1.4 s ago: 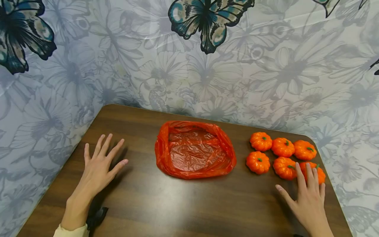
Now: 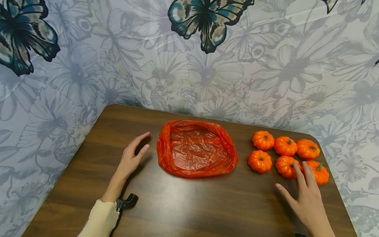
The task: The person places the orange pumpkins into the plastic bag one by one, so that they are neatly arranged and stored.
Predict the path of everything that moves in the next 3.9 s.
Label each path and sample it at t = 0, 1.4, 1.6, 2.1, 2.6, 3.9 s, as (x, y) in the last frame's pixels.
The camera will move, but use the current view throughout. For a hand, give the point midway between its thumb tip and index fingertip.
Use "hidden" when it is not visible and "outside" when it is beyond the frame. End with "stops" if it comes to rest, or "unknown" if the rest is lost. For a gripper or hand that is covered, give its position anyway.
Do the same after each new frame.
small orange pumpkin: (287, 167) (287, 167) (287, 167) (285, 167) (288, 166) (265, 151)
left hand: (148, 141) (163, 138) stops
right hand: (288, 175) (287, 173) (290, 169) (285, 163) (288, 163) (265, 148)

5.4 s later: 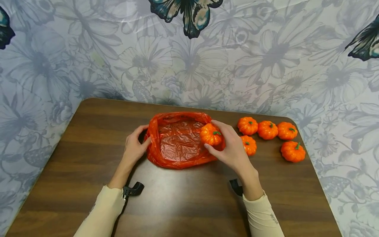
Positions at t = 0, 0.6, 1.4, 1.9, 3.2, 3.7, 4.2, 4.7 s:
small orange pumpkin: (211, 135) (198, 137) (184, 144) (179, 147) (174, 153) stops
right hand: (208, 134) (194, 136) (178, 144) (174, 147) (170, 151) (187, 142) (218, 138) (242, 139)

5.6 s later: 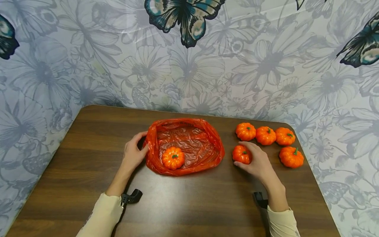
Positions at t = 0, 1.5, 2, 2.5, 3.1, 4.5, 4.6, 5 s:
small orange pumpkin: (242, 155) (242, 142) (230, 134) (221, 128) (208, 121) (173, 129) (172, 129) (169, 133)
right hand: (238, 153) (239, 142) (227, 133) (219, 126) (205, 120) (168, 128) (167, 127) (165, 132)

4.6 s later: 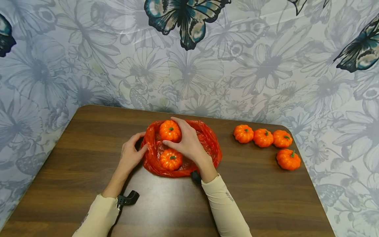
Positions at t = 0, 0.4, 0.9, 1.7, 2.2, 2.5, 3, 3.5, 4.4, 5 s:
small orange pumpkin: (171, 132) (167, 135) (165, 139) (163, 137) stops
right hand: (166, 130) (163, 134) (162, 136) (164, 136) (169, 136) (172, 140) (172, 140) (180, 134) (216, 127) (242, 127)

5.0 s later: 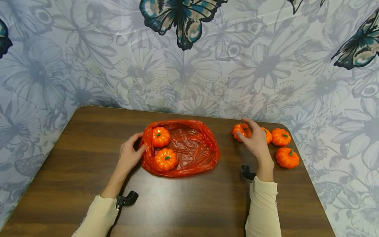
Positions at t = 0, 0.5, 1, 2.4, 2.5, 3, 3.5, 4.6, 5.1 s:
small orange pumpkin: (242, 132) (240, 131) (228, 132) (218, 126) (215, 126) (200, 128) (185, 132) (181, 136) (180, 134)
right hand: (240, 126) (238, 128) (226, 127) (217, 126) (214, 125) (199, 128) (183, 132) (179, 135) (183, 135)

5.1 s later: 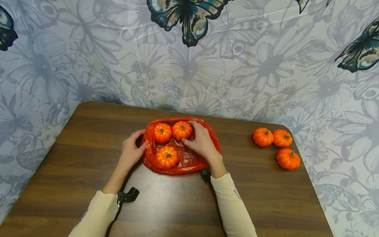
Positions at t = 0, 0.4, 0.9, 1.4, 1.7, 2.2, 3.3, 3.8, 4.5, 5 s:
small orange pumpkin: (263, 137) (263, 137) (263, 137) (263, 137) (263, 137) (263, 137) (261, 135) (256, 134) (248, 132) (231, 131)
right hand: (185, 131) (183, 130) (192, 126) (204, 121) (218, 123) (247, 123) (261, 132) unknown

